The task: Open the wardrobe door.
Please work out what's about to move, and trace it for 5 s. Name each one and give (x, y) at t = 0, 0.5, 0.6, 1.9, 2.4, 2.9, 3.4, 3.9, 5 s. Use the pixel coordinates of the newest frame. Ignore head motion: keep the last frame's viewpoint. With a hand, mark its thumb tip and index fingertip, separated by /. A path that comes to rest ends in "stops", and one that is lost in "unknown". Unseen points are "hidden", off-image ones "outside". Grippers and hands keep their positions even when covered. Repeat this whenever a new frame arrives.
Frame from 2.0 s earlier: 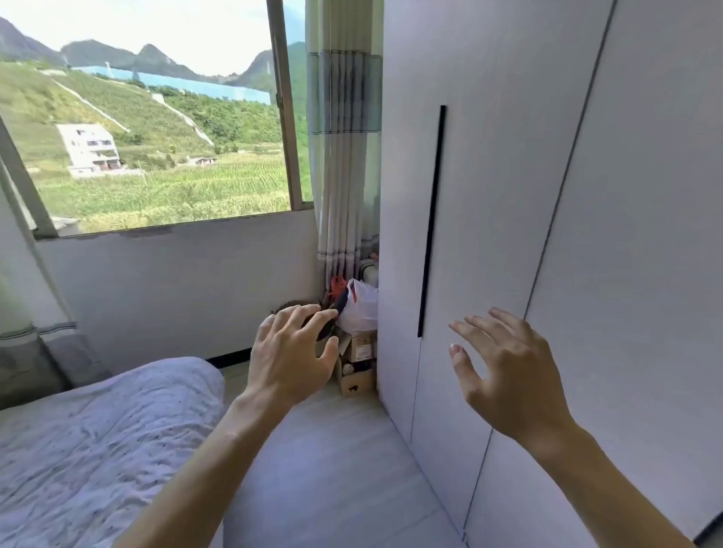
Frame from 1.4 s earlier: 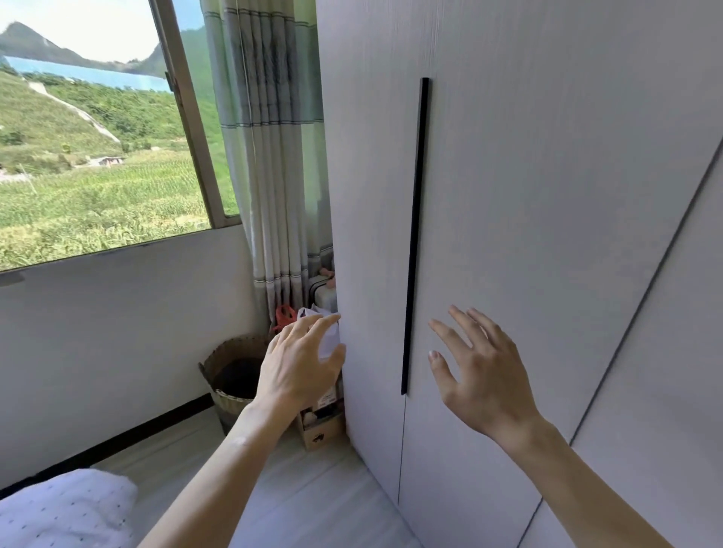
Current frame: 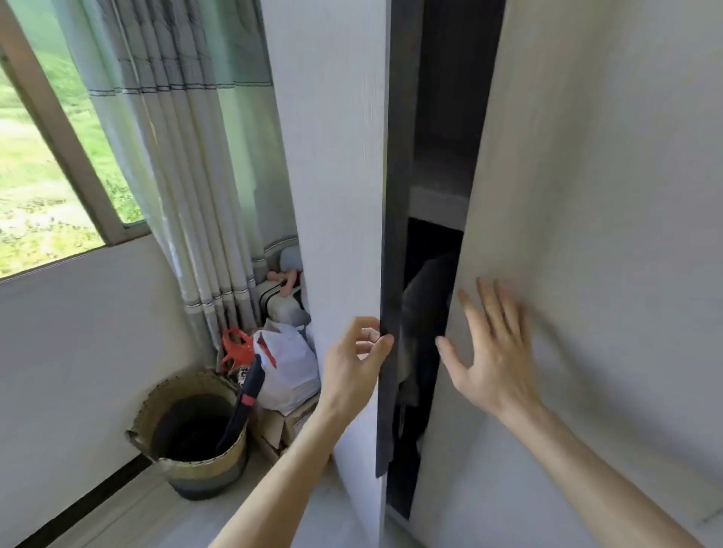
wardrobe door with long black handle: (339, 237) (259, 236) (261, 240) (235, 227) stops
plain wardrobe door without handle: (587, 260) (587, 260) (587, 260) (587, 260) (587, 260) (708, 198) (666, 289) (704, 451) outside
left hand: (388, 335)/(384, 328) (214, 343)/(191, 295) (183, 317)/(127, 252) (276, 317)/(277, 277) (457, 248)/(449, 229) (462, 257)/(467, 262) (439, 380)/(447, 371) outside outside
right hand: (444, 336)/(464, 290) (222, 393)/(251, 322) (202, 390)/(235, 318) (346, 327)/(354, 288) (539, 276)/(577, 218) (547, 297)/(579, 242) (480, 430)/(575, 377) outside outside

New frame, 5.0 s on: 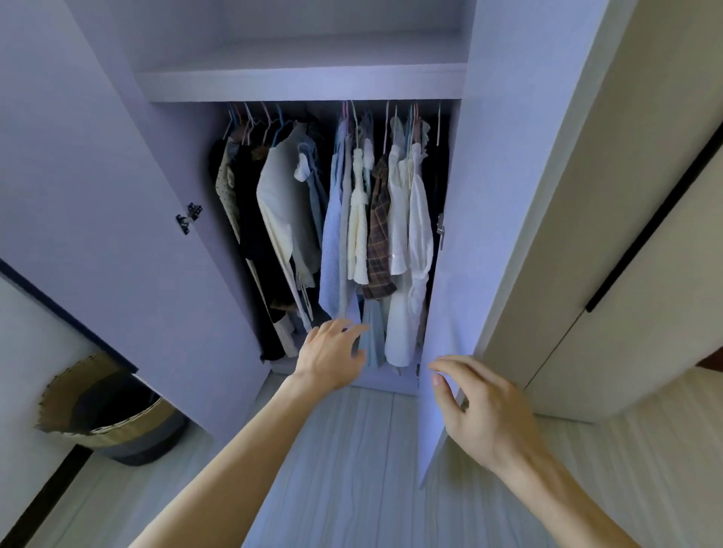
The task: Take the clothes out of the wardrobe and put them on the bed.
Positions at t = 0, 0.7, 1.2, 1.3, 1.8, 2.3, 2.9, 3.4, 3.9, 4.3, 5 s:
black trousers on white hanger: (235, 249) (235, 249) (235, 249) (235, 249) (232, 233) (240, 233) (235, 230) (242, 223) (221, 238) (178, 366) (55, 526)
left hand: (360, 345)/(367, 317) (189, 261)/(186, 238) (189, 177)/(182, 160) (196, 172)/(185, 158) (222, 160)/(211, 160) (228, 150)/(224, 158) (223, 137)/(221, 149) (216, 125)/(220, 132) (171, 186)/(180, 188) (81, 315)/(87, 321) outside
right hand: (440, 376)/(433, 372) (261, 227)/(260, 210) (221, 111)/(222, 81) (224, 99)/(222, 64) (240, 105)/(232, 66) (240, 103)/(227, 66) (247, 104)/(229, 65) (247, 106)/(228, 64) (202, 155)/(213, 141) (108, 266)/(114, 277) outside

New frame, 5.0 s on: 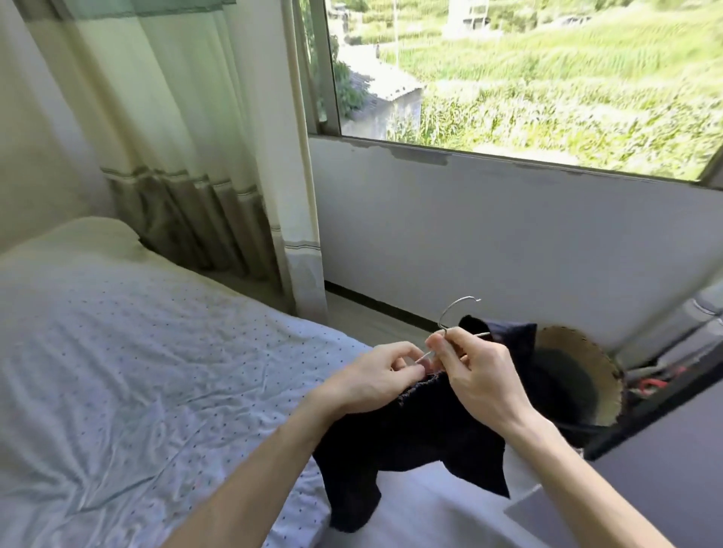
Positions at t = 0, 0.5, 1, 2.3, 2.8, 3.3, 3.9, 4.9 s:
black trousers on white hanger: (418, 435) (406, 421) (346, 384) (252, 350) (262, 339) (260, 338) (257, 339) (269, 335)
left hand: (425, 363)/(431, 367) (416, 333)/(413, 353) (302, 276)/(313, 290) (194, 315)/(201, 317) (203, 327)/(209, 329) (192, 310)/(186, 308) (286, 388)/(292, 388) (330, 361)/(344, 346)
right hand: (433, 339)/(429, 347) (492, 359)/(497, 334) (411, 321)/(422, 315) (290, 408)/(297, 410) (320, 359)/(329, 359) (313, 403)/(329, 395) (331, 422)/(338, 423) (386, 387)/(392, 377)

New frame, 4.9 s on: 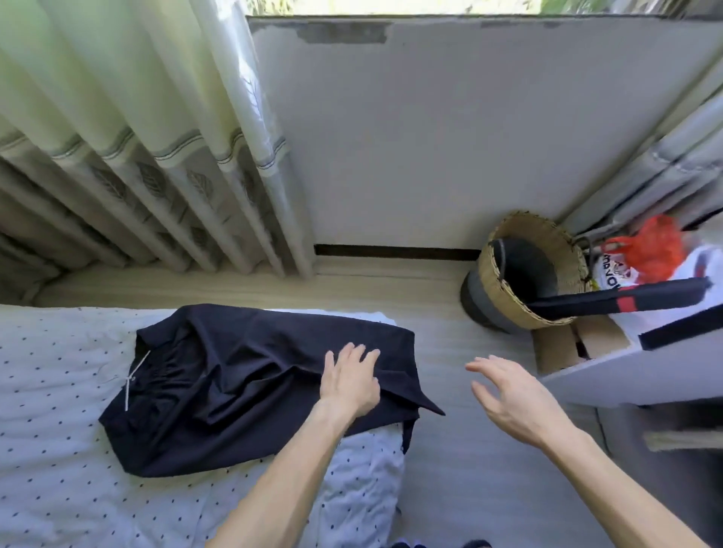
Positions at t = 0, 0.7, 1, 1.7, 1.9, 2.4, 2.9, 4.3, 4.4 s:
cream polka-dot shirt on blue hanger: hidden outside outside outside outside outside outside (523, 414) (517, 400)
left hand: (372, 374)/(374, 343) outside outside outside outside outside outside (629, 395)/(606, 373) (617, 359)/(596, 360)
right hand: (473, 383)/(465, 364) outside unknown

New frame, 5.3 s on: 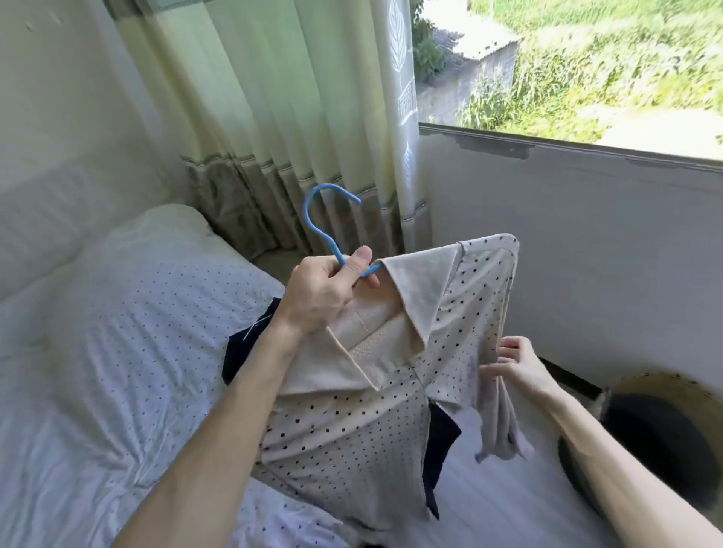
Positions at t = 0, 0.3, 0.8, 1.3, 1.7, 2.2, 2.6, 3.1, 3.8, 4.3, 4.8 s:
cream polka-dot shirt on blue hanger: (378, 407) (322, 382) (281, 376) (280, 369) (291, 372) (289, 371) (295, 364) (300, 356) hidden hidden hidden
left hand: (366, 244)/(373, 287) (253, 232)/(267, 261) (233, 308)/(237, 317) (249, 306)/(249, 309) (259, 318)/(254, 325) (306, 363)/(311, 348) (308, 357)/(314, 349) (331, 361)/(346, 343) outside unknown
right hand: (479, 373)/(496, 346) (413, 353)/(415, 353) (327, 368)/(339, 371) (327, 342)/(329, 344) (340, 365)/(344, 361) (330, 418)/(341, 417) (360, 398)/(361, 407) (378, 412)/(387, 406) outside unknown

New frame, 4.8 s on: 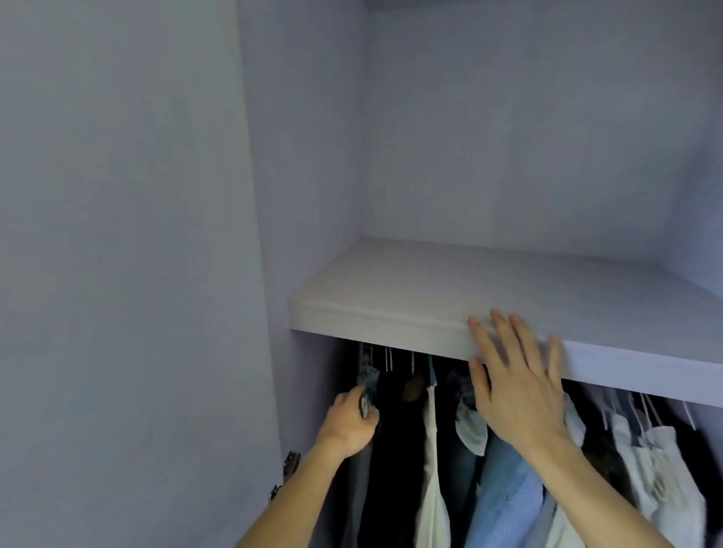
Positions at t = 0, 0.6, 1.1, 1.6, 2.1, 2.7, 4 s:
blue jeans on pink hanger: (359, 469) (370, 462) (367, 478) (359, 462) (360, 488) outside hidden
left hand: (377, 407)/(363, 381) (381, 371)/(373, 356) (373, 359)/(368, 365) (361, 352)/(365, 364) (346, 412)/(353, 414) outside unknown
right hand: (482, 356)/(484, 316) (476, 350)/(476, 313) (476, 349)/(476, 313) (478, 350)/(477, 313) (474, 358)/(479, 316) outside outside

